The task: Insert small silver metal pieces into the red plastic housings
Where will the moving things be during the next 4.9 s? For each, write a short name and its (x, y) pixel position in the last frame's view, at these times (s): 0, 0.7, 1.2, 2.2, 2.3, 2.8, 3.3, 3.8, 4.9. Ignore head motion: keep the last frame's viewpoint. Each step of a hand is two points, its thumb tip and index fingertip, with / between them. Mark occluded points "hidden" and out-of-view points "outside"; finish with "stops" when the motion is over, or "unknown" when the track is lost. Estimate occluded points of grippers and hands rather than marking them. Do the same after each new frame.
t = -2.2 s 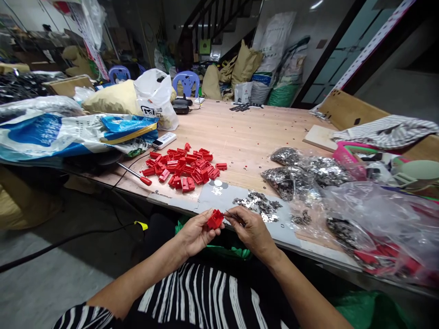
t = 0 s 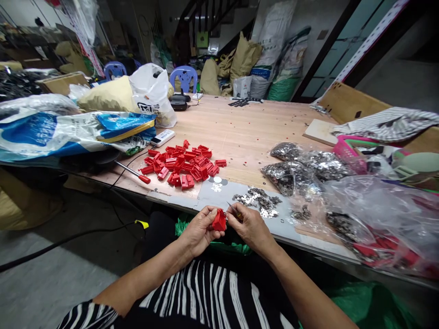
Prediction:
red plastic housing: (219, 220) (220, 224) (221, 220) (213, 211) (208, 207) (205, 204) (205, 203) (210, 207) (212, 204)
small yellow-handled screwdriver: (235, 211) (240, 212) (240, 212) (233, 209) (232, 195) (230, 194) (227, 193) (227, 202) (227, 214)
small silver metal piece: hidden hidden hidden hidden hidden (219, 186) (217, 197) (216, 207) hidden
left hand: (217, 209)/(219, 212) (220, 213)/(222, 215) (221, 208)/(227, 210) (212, 215)/(211, 205) (208, 210)/(207, 202) (205, 208)/(204, 199) (208, 207)/(207, 198) (214, 211)/(214, 200) (216, 211)/(221, 199)
right hand: (229, 214)/(230, 219) (229, 216)/(232, 216) (228, 215)/(235, 215) (222, 209)/(222, 207) (223, 199)/(223, 197) (222, 185)/(223, 185) (217, 194)/(219, 192) (216, 205)/(220, 204) (226, 214)/(221, 212)

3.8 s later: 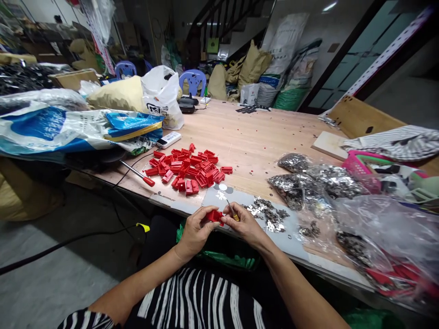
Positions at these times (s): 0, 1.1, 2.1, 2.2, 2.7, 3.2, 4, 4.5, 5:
red plastic housing: (215, 217) (217, 214) (216, 215) (214, 213) (220, 220) (221, 223) (222, 227) (214, 244) hidden
small yellow-handled screwdriver: (233, 213) (231, 225) (226, 221) (230, 218) (233, 224) (234, 225) (234, 229) hidden hidden
left hand: (219, 222)/(220, 210) (220, 221)/(226, 209) (220, 222)/(223, 210) (220, 220)/(220, 208) (216, 212)/(221, 214) (217, 214)/(222, 217) (218, 218)/(223, 221) (221, 252)/(225, 245) (222, 251)/(228, 242)
right hand: (221, 216)/(225, 214) (231, 225)/(225, 222) (229, 223)/(222, 219) (232, 223)/(226, 217) (230, 229)/(223, 213) (231, 229)/(224, 218) (233, 224)/(223, 221) (229, 206)/(224, 204) (214, 188)/(209, 180)

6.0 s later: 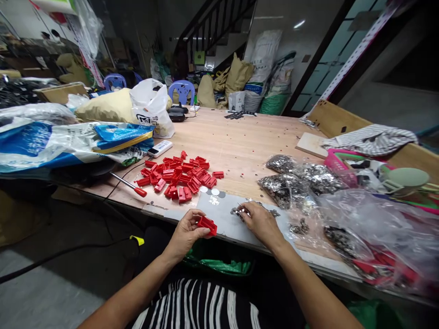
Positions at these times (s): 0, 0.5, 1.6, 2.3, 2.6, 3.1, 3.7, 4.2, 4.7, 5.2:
red plastic housing: (207, 226) (205, 222) (213, 225) (213, 227) (216, 231) (219, 235) (201, 220) stops
small yellow-handled screwdriver: (245, 211) (239, 204) (229, 226) (235, 224) (230, 225) (232, 229) (227, 197) (222, 193) (226, 194) (221, 210)
small silver metal piece: (235, 211) (232, 201) (220, 223) hidden hidden hidden hidden hidden hidden hidden
small silver metal piece: hidden hidden hidden hidden hidden hidden hidden hidden (219, 198) (211, 212)
left hand: (210, 228)/(204, 216) (208, 227)/(203, 215) (216, 230)/(216, 217) (217, 232)/(218, 220) (220, 236)/(222, 225) (222, 242)/(221, 229) (205, 224)/(198, 214) (202, 223)/(196, 213) (206, 224)/(199, 213) (207, 223)/(204, 212)
right hand: (241, 212)/(237, 210) (234, 205)/(231, 203) (223, 224)/(220, 225) (224, 225)/(226, 226) (220, 228)/(227, 229) (225, 233)/(226, 229) (221, 198)/(219, 197) (219, 196)/(219, 197) (223, 197)/(220, 197) (212, 212)/(212, 210)

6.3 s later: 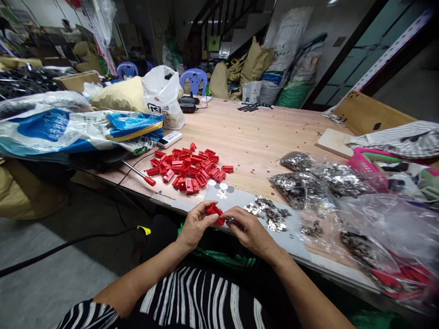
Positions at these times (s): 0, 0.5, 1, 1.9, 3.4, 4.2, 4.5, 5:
left hand: (219, 216)/(218, 203) (218, 214)/(220, 201) (221, 221)/(222, 202) (222, 223)/(224, 208) (221, 223)/(224, 209) (223, 223)/(224, 205) (225, 228)/(225, 208) (224, 227)/(222, 212)
right hand: (229, 221)/(219, 218) (225, 224)/(219, 223) (226, 223)/(225, 221) (227, 231)/(218, 231) (225, 231)/(218, 230) (227, 229)/(224, 229) (228, 228)/(232, 228) (228, 221)/(229, 220)

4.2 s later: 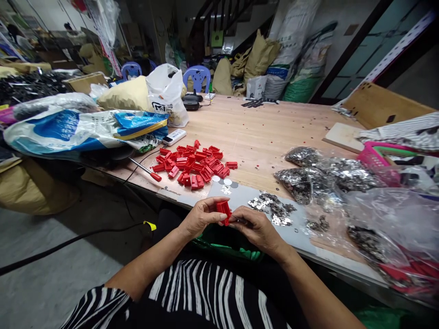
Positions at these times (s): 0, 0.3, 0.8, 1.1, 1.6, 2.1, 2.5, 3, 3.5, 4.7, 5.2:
red plastic housing: (224, 212) (226, 213) (224, 212) (217, 206) (219, 205) (218, 206) (219, 206) (221, 214) (226, 221) hidden hidden
small yellow-handled screwdriver: (238, 219) (242, 218) (242, 214) (240, 214) (230, 214) (228, 212) (227, 212) hidden hidden (276, 212) (282, 212)
left hand: (227, 216)/(229, 200) (229, 221)/(229, 202) (229, 220)/(227, 206) (221, 214)/(224, 201) (223, 213)/(226, 200) (223, 213)/(225, 203) (222, 213)/(224, 203) (224, 211)/(223, 211) (223, 214)/(223, 216) (198, 189)/(196, 175) (201, 188)/(201, 178)
right hand: (231, 222)/(228, 222) (233, 221)/(237, 221) (232, 215)/(234, 214) (236, 216)/(231, 210) (231, 214)/(226, 214) (232, 215)/(226, 216) (228, 215)/(224, 213) (237, 226)/(230, 209) (236, 222)/(226, 216) (271, 210)/(272, 209) (276, 211)/(276, 211)

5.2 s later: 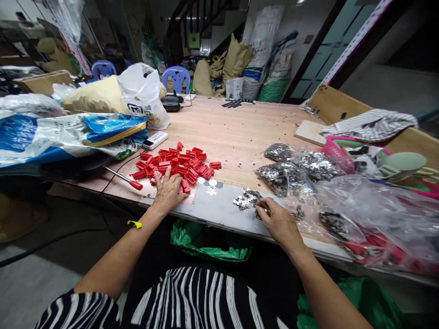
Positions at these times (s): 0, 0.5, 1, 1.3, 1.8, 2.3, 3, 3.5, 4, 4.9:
red plastic housing: (185, 186) (184, 187) (195, 192) (206, 204) (213, 214) (213, 214) (212, 219) (215, 223) (217, 227) (193, 208)
small yellow-handled screwdriver: (263, 207) (269, 209) (257, 210) (237, 209) (234, 214) (237, 217) (239, 215) (232, 217) (232, 220) hidden
small silver metal piece: hidden (258, 209) (246, 207) (225, 210) (219, 214) (224, 214) hidden hidden hidden hidden
left hand: (185, 192)/(185, 181) (185, 191)/(188, 179) (199, 200)/(201, 182) (212, 214)/(211, 192) (222, 231)/(218, 201) (219, 222)/(215, 205) (215, 224)/(215, 211) (219, 226)/(222, 216) (221, 232)/(221, 220) (198, 212)/(190, 203)
right hand: (259, 206)/(258, 206) (261, 207)/(260, 206) (248, 208)/(247, 207) (228, 209)/(226, 210) (222, 214)/(222, 214) (227, 216)/(226, 216) (229, 217)/(224, 212) (222, 218)/(227, 220) (224, 224)/(224, 220) (214, 187)/(214, 187)

